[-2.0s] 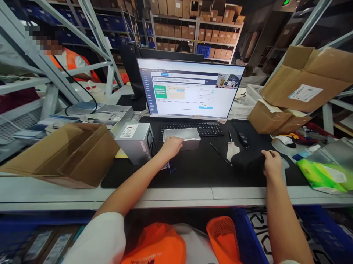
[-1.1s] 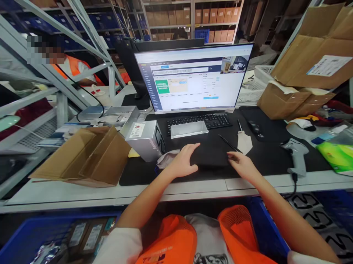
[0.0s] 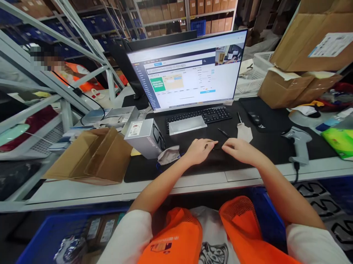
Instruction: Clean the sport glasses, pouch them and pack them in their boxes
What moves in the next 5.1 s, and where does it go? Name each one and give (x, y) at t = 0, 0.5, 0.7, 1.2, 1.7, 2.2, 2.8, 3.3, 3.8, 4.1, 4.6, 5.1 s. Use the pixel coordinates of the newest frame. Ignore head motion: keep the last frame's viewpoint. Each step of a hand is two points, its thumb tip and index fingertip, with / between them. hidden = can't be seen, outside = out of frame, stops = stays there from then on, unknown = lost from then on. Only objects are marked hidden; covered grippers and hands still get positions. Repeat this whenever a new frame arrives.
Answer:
black glasses case: (214, 153) (205, 152) (201, 155) (192, 155) (192, 157) (191, 160) (190, 159) (193, 158) (196, 158) (195, 158) (185, 159) (181, 157)
white translucent pouch: hidden hidden hidden (198, 150) (195, 149) (195, 152) (194, 143) (193, 144) (181, 144) (171, 143) (174, 141) (174, 141)
left hand: (215, 143)/(219, 143) (183, 139)/(196, 132) (184, 137)/(195, 133) (190, 144)/(190, 150) (191, 153)/(196, 145) (193, 155)/(196, 147) (195, 155)/(197, 146) (192, 148)/(191, 143) (175, 141)/(178, 135) (150, 139)/(170, 133) (151, 139)/(171, 131) (153, 139)/(172, 132)
right hand: (221, 147)/(222, 151) (218, 150)/(225, 155) (213, 155)/(221, 161) (200, 156)/(202, 160) (198, 149)/(203, 150) (201, 154)/(204, 155) (204, 147)/(203, 147) (209, 149)/(209, 150) (215, 156)/(209, 155) (216, 157)/(210, 155) (205, 160)/(198, 158) (190, 161)/(192, 163)

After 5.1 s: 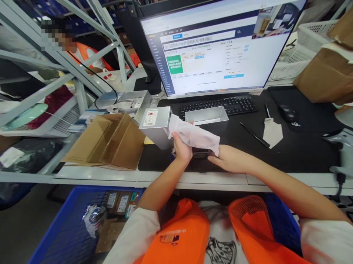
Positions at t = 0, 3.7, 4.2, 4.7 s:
black glasses case: (202, 154) (203, 117) stops
white translucent pouch: (194, 135) (204, 153) stops
small plastic bag with blue accessory: hidden (221, 106) (203, 117) (204, 123)
left hand: (171, 131)/(191, 123) (188, 152)/(202, 142) (189, 151)/(202, 141) (191, 153)/(203, 142)
right hand: (209, 158)/(210, 160) (224, 99)/(224, 104) (212, 112)/(211, 113) (207, 126)/(213, 127)

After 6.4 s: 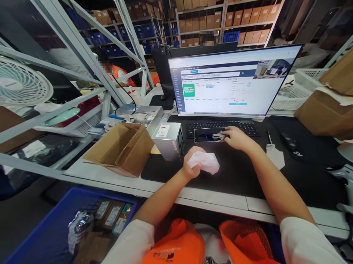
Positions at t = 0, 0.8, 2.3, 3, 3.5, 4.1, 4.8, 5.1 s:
red sport glasses: hidden hidden (264, 111) (227, 124) (209, 110) (190, 102) (186, 99) (187, 100)
white translucent pouch: hidden (213, 163) (224, 133) (220, 137) stops
white protective temple sleeve: hidden hidden (279, 113) (236, 126) (246, 119) (312, 99) hidden hidden
right hand: (227, 135)/(222, 134) (222, 156)/(219, 161) (292, 103)/(283, 106) (244, 118)/(235, 120) (254, 115)/(253, 120) (251, 121)/(246, 123) (204, 139)/(206, 143) (198, 143)/(202, 142)

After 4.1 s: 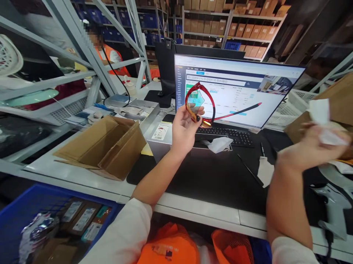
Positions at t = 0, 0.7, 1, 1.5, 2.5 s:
red sport glasses: (201, 106) (197, 102) (199, 104) (200, 105) (221, 120)
left hand: (202, 117)/(196, 106) (198, 117)/(192, 104) (198, 118)/(194, 103) (198, 119)/(194, 103) (218, 129)/(215, 120)
right hand: (258, 135)/(251, 136) (203, 145)/(203, 149) (195, 148)/(199, 147) (204, 139)/(203, 139) (249, 168)/(243, 162)

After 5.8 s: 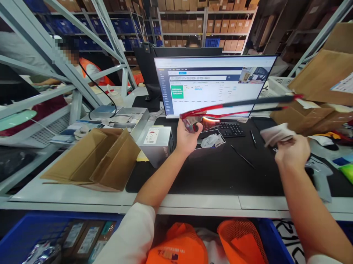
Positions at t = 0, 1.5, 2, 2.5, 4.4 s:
red sport glasses: (201, 117) hidden hidden (202, 138) (225, 137)
light grey cleaning cloth: (277, 134) hidden hidden (225, 136) (233, 134)

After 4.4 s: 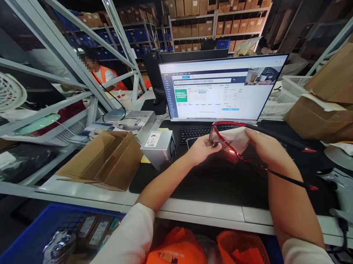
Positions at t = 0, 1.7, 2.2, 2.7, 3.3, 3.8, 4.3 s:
red sport glasses: (225, 142) hidden (197, 116) (212, 130) (228, 136) (223, 137) (223, 150)
light grey cleaning cloth: (234, 139) hidden hidden (227, 146) (232, 144) (234, 143) (237, 142)

